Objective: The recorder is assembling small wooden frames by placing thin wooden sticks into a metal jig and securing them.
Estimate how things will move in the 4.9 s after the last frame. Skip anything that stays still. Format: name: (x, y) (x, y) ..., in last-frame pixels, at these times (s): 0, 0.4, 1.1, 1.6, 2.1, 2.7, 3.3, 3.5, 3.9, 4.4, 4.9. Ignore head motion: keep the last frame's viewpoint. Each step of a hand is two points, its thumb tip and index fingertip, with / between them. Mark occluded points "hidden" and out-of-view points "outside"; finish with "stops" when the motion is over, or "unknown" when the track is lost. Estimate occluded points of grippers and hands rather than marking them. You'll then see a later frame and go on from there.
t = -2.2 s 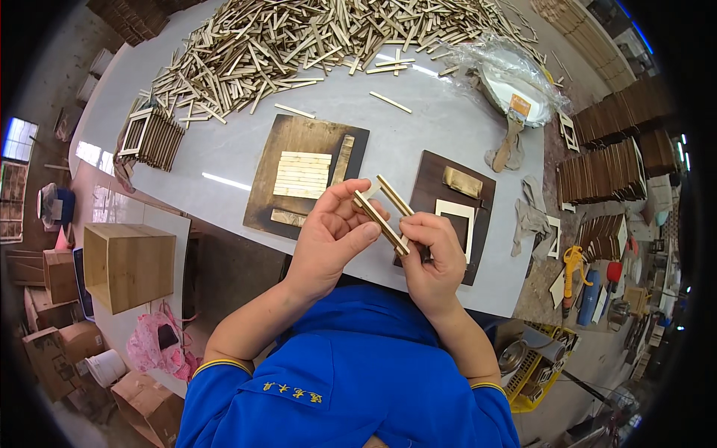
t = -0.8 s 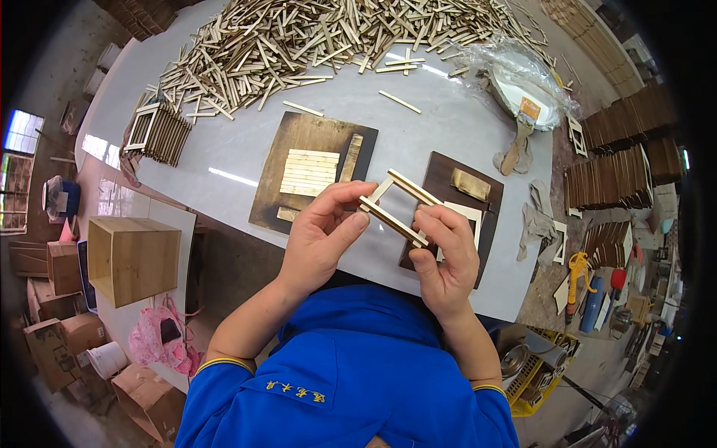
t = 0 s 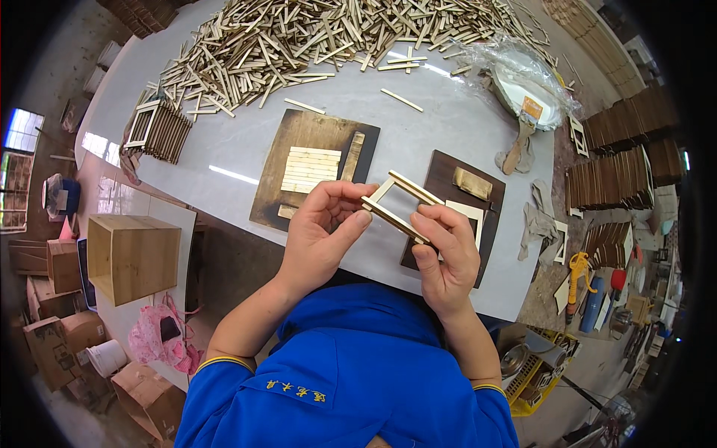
small wooden frame: (402, 208) (404, 208) (391, 219) (391, 217) (368, 190) (142, 120) (155, 121) (155, 121) (157, 118) stops
left hand: (367, 220)/(366, 189) (368, 220)/(368, 188) (367, 197)/(351, 221) (375, 210)/(346, 237) (335, 189)/(314, 200) (129, 125)/(124, 140) (142, 126)/(133, 135) (145, 125)/(135, 134) (146, 120)/(136, 130) (150, 120)/(140, 129) (151, 115)/(141, 126)
right hand: (409, 248)/(409, 218) (408, 246)/(414, 213) (406, 247)/(415, 207) (417, 239)/(417, 202) (398, 258)/(421, 209) (465, 251)/(463, 239) (465, 247)/(462, 239) (464, 247)/(461, 239) (466, 246)/(462, 239) (467, 244)/(464, 237) (473, 242)/(470, 233)

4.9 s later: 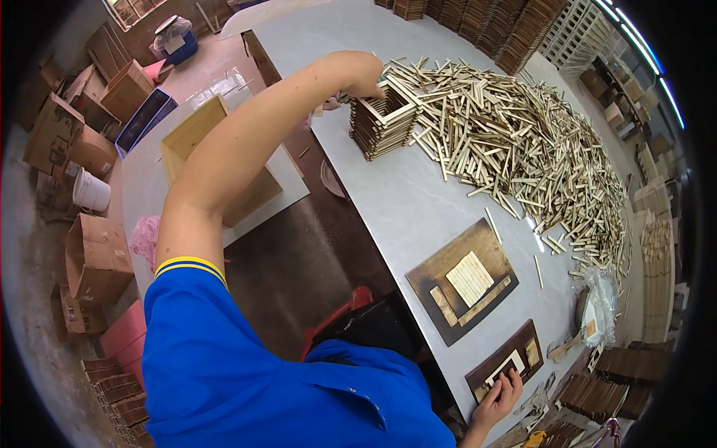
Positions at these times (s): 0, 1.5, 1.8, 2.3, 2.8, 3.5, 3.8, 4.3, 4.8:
thin wooden stick: (482, 268) (482, 268) (482, 268) (482, 268) (482, 268) (482, 268) (482, 268) (478, 256) (503, 316)
left hand: (377, 93)/(359, 89) (372, 87)/(366, 87) (371, 89)/(364, 88) (378, 92)/(362, 88) (380, 91)/(365, 87) (453, 236)/(464, 231) (456, 244)/(457, 241) (443, 236)/(449, 234) (474, 299)/(485, 296)
right hand: (497, 384)/(500, 377) (469, 324)/(467, 312) (470, 329)/(467, 316) (471, 336)/(470, 324) (476, 346)/(477, 335) (501, 386)/(509, 376) (489, 393)/(500, 386) (486, 388)/(501, 383) (485, 387)/(502, 382)

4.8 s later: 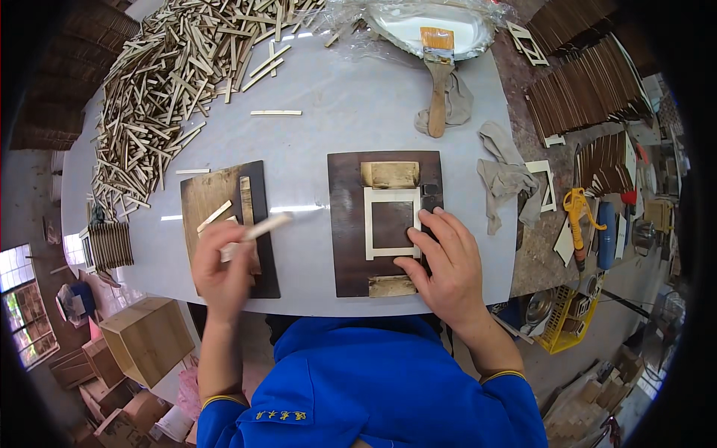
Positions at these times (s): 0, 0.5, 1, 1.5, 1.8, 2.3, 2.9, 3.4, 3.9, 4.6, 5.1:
small wooden frame: (392, 224) (392, 224) (392, 224) (392, 224) (392, 224) (392, 224) (391, 224) (392, 231) (392, 242) stops
thin wooden stick: (262, 228) (390, 212) (394, 197) (393, 195) (394, 194) (390, 193) (392, 195) (393, 200) (392, 211) stops
thin wooden stick: (225, 258) (225, 258) (225, 258) (225, 258) (225, 258) (225, 258) (225, 258) (225, 258) (232, 255) (240, 251) (259, 270)
left hand: (245, 241)/(243, 230) (356, 232)/(364, 217) (355, 218)/(363, 203) (355, 209)/(360, 200) (359, 215)/(365, 197) (388, 240)/(387, 199) (376, 237)/(363, 194) (373, 284)/(374, 245) (270, 282)/(248, 254) (220, 264)/(217, 256) (234, 288)/(238, 270)
right hand: (405, 257)/(414, 235) (402, 253)/(420, 215) (400, 258)/(418, 201) (397, 260)/(414, 199) (396, 262)/(413, 199) (399, 258)/(414, 197) (399, 257)/(415, 197) (400, 283)/(406, 244) (375, 293)/(376, 270) (276, 306)/(254, 279) (293, 305)/(269, 286)

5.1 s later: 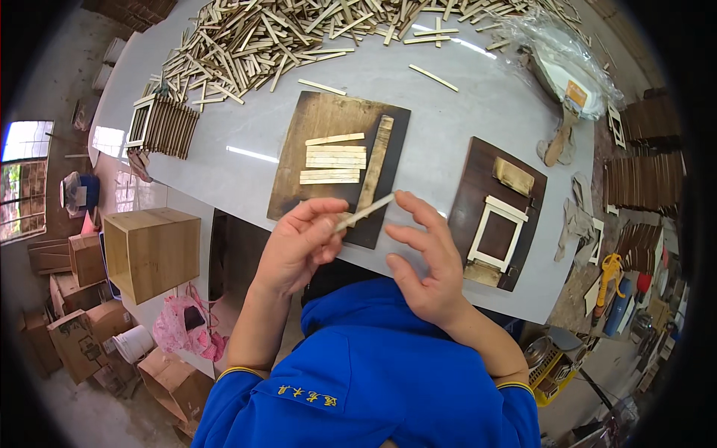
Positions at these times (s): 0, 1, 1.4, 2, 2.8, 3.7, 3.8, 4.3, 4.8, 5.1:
small wooden frame: (497, 234) (497, 234) (497, 234) (497, 234) (497, 234) (492, 234) (493, 234) (496, 215) (470, 209) (451, 205)
thin wooden stick: (506, 208) (506, 208) (506, 208) (506, 208) (506, 208) (502, 205) (503, 205) (503, 192) (477, 194) (461, 190)
thin wooden stick: (363, 213) (480, 260) (481, 261) (480, 260) (478, 260) (475, 258) (476, 257) (480, 230) (460, 215) (445, 209)
left hand: (329, 221)/(341, 204) (451, 257)/(461, 251) (452, 256)/(462, 252) (454, 258)/(463, 252) (450, 278)/(465, 252) (465, 226)/(447, 224) (466, 224)/(448, 226) (467, 209)/(447, 221) (448, 209)/(428, 223) (429, 206)/(409, 222)
right hand: (390, 261)/(384, 231) (498, 288)/(511, 275) (496, 289)/(510, 275) (482, 286)/(499, 260) (451, 285)/(470, 253) (471, 287)/(495, 253) (474, 285)/(500, 252) (584, 260)/(613, 237) unknown

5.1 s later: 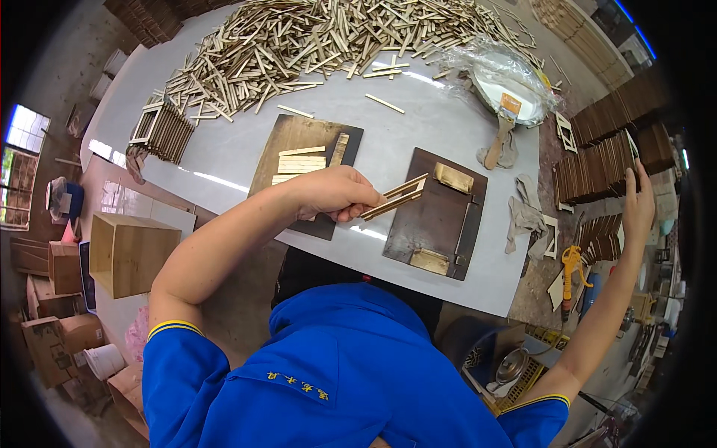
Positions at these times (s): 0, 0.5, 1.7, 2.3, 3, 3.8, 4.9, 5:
small wooden frame: (394, 197) (370, 199) (319, 162) (222, 136) (148, 123) (156, 121) (145, 121) (145, 121)
small wooden frame: (633, 149) (637, 147) (444, 213) (443, 212) (442, 210) hidden (436, 211) (436, 211)
thin wooden stick: (403, 186) (372, 184) (328, 136) (224, 114) (149, 102) (158, 104) hidden hidden
thin wooden stick: (392, 205) (371, 209) (316, 190) (228, 159) (150, 141) (155, 138) hidden hidden
left hand: (378, 203)/(361, 216) (353, 200)/(335, 215) (295, 164)/(281, 168) (199, 140)/(189, 149) (135, 128)/(130, 137) (145, 126)/(138, 135) (280, 160)/(283, 154) (280, 161)/(281, 157)
right hand: (634, 174)/(640, 163) (637, 174)/(638, 161) (432, 242)/(426, 229) stops

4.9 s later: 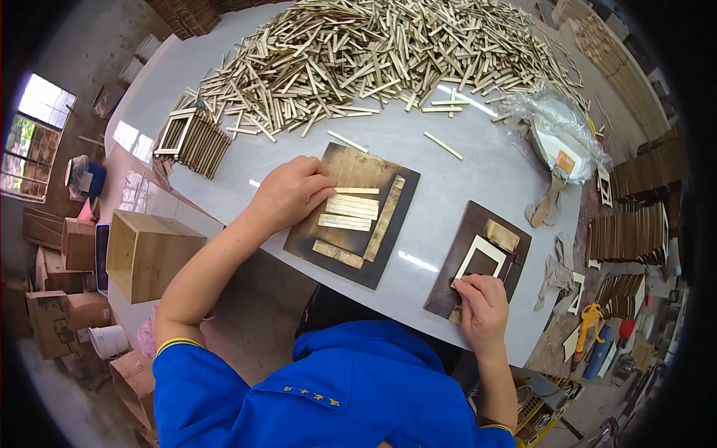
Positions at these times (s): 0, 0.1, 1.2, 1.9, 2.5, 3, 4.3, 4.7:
thin wooden stick: (356, 190) (357, 190) (472, 275) (491, 259) (496, 253) stops
left hand: (326, 191)/(329, 184) (326, 193)/(327, 188) (441, 274)/(452, 264) (457, 267)/(465, 258) (462, 255)/(472, 247) (463, 247)/(470, 243) (469, 282)/(474, 240) (467, 277)/(475, 238)
right hand: (461, 295)/(458, 284) (461, 296)/(458, 284) (473, 300)/(485, 284) (471, 300)/(493, 277) (470, 299)/(502, 263) (467, 302)/(501, 263) (468, 299)/(503, 260) (470, 299)/(505, 259)

